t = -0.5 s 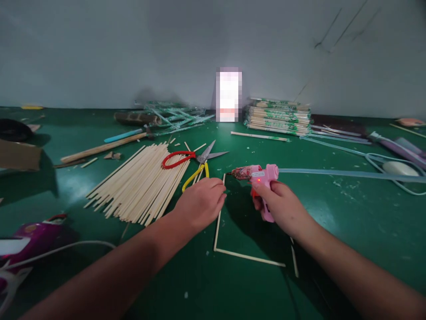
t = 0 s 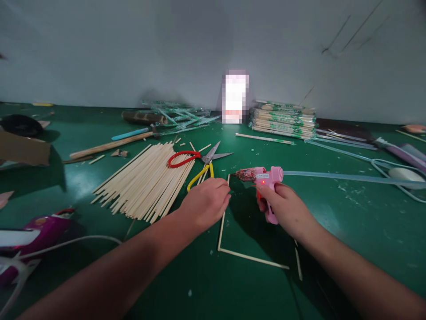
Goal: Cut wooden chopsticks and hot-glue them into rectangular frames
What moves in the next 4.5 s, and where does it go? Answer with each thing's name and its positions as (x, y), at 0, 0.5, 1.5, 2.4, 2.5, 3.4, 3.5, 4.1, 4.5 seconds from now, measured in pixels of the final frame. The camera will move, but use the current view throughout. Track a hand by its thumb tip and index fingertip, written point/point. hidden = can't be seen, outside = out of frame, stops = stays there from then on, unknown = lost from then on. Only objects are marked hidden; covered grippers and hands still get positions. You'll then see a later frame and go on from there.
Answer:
pink hot glue gun: (267, 183) (267, 183) (268, 183) (267, 185) (269, 185) (341, 195) (348, 196) stops
cut wooden chopstick: (266, 186) (266, 186) (266, 186) (266, 186) (266, 186) (266, 186) (266, 186) (266, 184) (257, 183)

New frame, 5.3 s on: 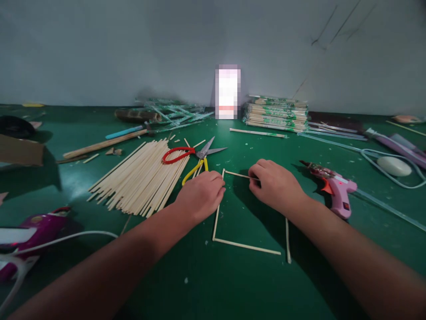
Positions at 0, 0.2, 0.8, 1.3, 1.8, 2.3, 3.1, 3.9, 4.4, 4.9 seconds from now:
right hand: (254, 178)/(253, 180) (256, 179)/(255, 181) (262, 182)/(263, 184) (261, 180)/(259, 180) (264, 175)/(265, 175) (256, 175)/(257, 172) (247, 174)/(245, 177) stops

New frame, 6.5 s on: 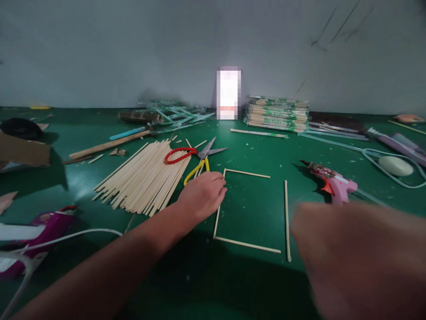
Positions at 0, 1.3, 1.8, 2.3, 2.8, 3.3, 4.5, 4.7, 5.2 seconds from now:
left hand: (225, 187)/(227, 185) (225, 187)/(227, 184) (224, 187)/(227, 184) (224, 187)/(227, 183) (225, 187)/(226, 184) (225, 187)/(226, 186) (228, 185)/(229, 181) (228, 184)/(229, 179) (300, 275)/(303, 244)
right hand: (279, 243)/(299, 291) (253, 171)/(250, 175) (250, 171)/(247, 174) (249, 170)/(246, 174) (248, 171)/(247, 173) (302, 154)/(296, 146) (319, 198)/(327, 206) (308, 194)/(302, 186) (293, 182)/(285, 182)

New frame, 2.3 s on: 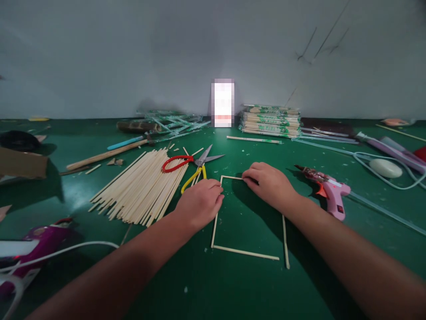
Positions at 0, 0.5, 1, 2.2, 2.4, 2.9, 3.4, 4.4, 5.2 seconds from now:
cut wooden chopstick: (284, 227) (284, 227) (284, 227) (284, 227) (284, 227) (284, 223) (284, 222) (278, 218) (278, 216)
left hand: (222, 195)/(224, 191) (222, 195)/(224, 191) (223, 195)/(224, 194) (225, 193)/(226, 189) (225, 191)/(226, 187) (299, 284)/(300, 252) (306, 269)/(306, 239) (291, 265)/(291, 241) (291, 262)/(289, 239)
right hand: (246, 178)/(243, 181) (244, 178)/(244, 180) (293, 162)/(287, 155) (314, 204)/(322, 212) (304, 200)/(297, 192) (289, 188)/(281, 188) (286, 187)/(281, 189) (286, 184)/(282, 187) (287, 185)/(289, 189)

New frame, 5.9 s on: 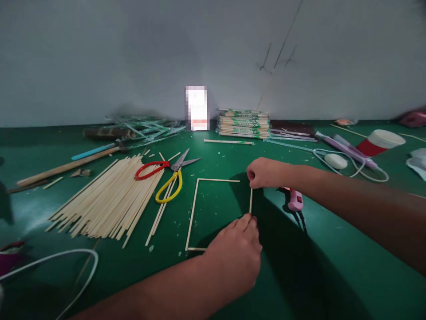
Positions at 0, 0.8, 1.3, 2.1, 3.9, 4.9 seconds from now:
cut wooden chopstick: (250, 214) (251, 191) (239, 193) (229, 186) (292, 177) (273, 186)
left hand: (260, 253)/(261, 233) (249, 192)/(256, 194) (236, 196)/(239, 201) (232, 180)/(236, 191) (180, 160)/(181, 160) (225, 178)/(224, 178)
right hand: (255, 184)/(254, 184) (284, 174)/(279, 174) (268, 184)/(259, 183) (259, 205)/(249, 194) (337, 188)/(318, 186) (302, 190)/(290, 187)

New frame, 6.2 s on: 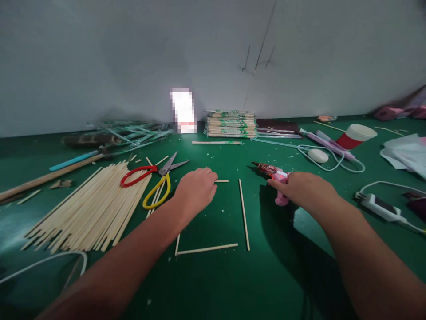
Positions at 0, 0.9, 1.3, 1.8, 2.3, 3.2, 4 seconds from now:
pink hot glue gun: (279, 180) (277, 167) (276, 175) (273, 177) (274, 177) (274, 180) (267, 185)
left hand: (214, 185)/(214, 184) (219, 182)/(217, 184) (215, 174)/(218, 168) (223, 242)/(225, 249) (220, 243)/(229, 251) (210, 179)/(212, 177) (219, 182)/(217, 184)
right hand: (269, 185)/(287, 193) (274, 172)/(273, 175) (263, 181)/(271, 193) (262, 181)/(271, 196) (262, 181)/(270, 196) (262, 183)/(264, 195) (255, 184)/(258, 203)

